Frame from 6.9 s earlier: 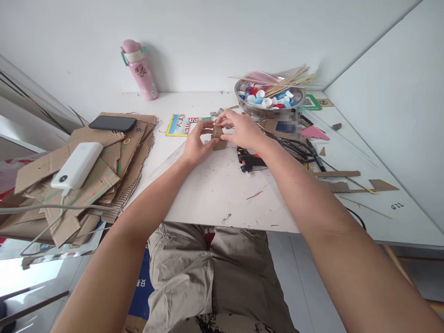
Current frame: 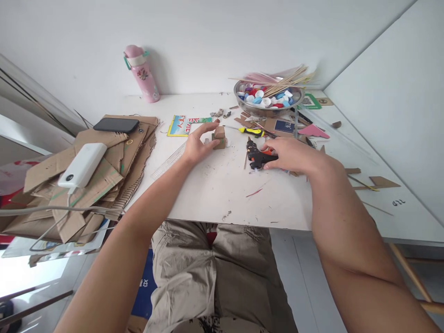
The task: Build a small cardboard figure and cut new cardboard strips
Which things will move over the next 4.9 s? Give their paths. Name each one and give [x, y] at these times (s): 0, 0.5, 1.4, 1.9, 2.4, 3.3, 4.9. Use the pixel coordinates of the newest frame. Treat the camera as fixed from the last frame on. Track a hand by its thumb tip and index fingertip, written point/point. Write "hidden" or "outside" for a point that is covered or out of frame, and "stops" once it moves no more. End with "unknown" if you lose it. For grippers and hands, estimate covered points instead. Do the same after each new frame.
small cardboard figure: [219, 138] [219, 139] [219, 140] [218, 138] [218, 139] [232, 144] [219, 133]
black hot glue gun: [258, 157] [256, 161] [256, 161] [256, 161] [263, 157] [261, 146] [303, 135]
left hand: [216, 143]/[216, 128] [215, 148]/[213, 129] [213, 149]/[222, 128] [214, 149]/[220, 129] [215, 150]/[218, 129] [233, 154]/[231, 129] [223, 143]/[217, 120]
right hand: [259, 165]/[259, 156] [220, 136]/[210, 133] [220, 135]/[212, 136] [267, 116]/[264, 114] [281, 163]/[275, 159] [270, 156]/[266, 152] [302, 150]/[303, 146]

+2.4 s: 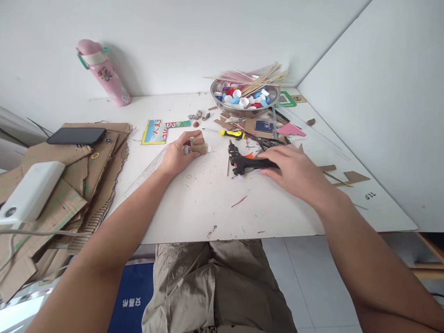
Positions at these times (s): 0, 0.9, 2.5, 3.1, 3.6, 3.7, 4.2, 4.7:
small cardboard figure: [198, 143] [211, 149] [198, 138] [213, 148] [207, 147] [207, 144] [201, 141] [201, 142]
black hot glue gun: [243, 163] [240, 152] [281, 141] [242, 143] [291, 157] [297, 158] [242, 176] [262, 180]
slim black pen: hidden hidden [263, 164] [263, 164] [263, 164] [263, 164] [263, 164] [267, 153]
left hand: [196, 156]/[197, 133] [213, 160]/[209, 133] [202, 148]/[194, 124] [209, 158]/[215, 130] [208, 160]/[209, 130] [207, 159]/[208, 128] [201, 153]/[198, 123] [202, 153]/[201, 128]
right hand: [263, 165]/[256, 161] [251, 158]/[247, 155] [281, 152]/[281, 148] [241, 162]/[251, 164] unknown

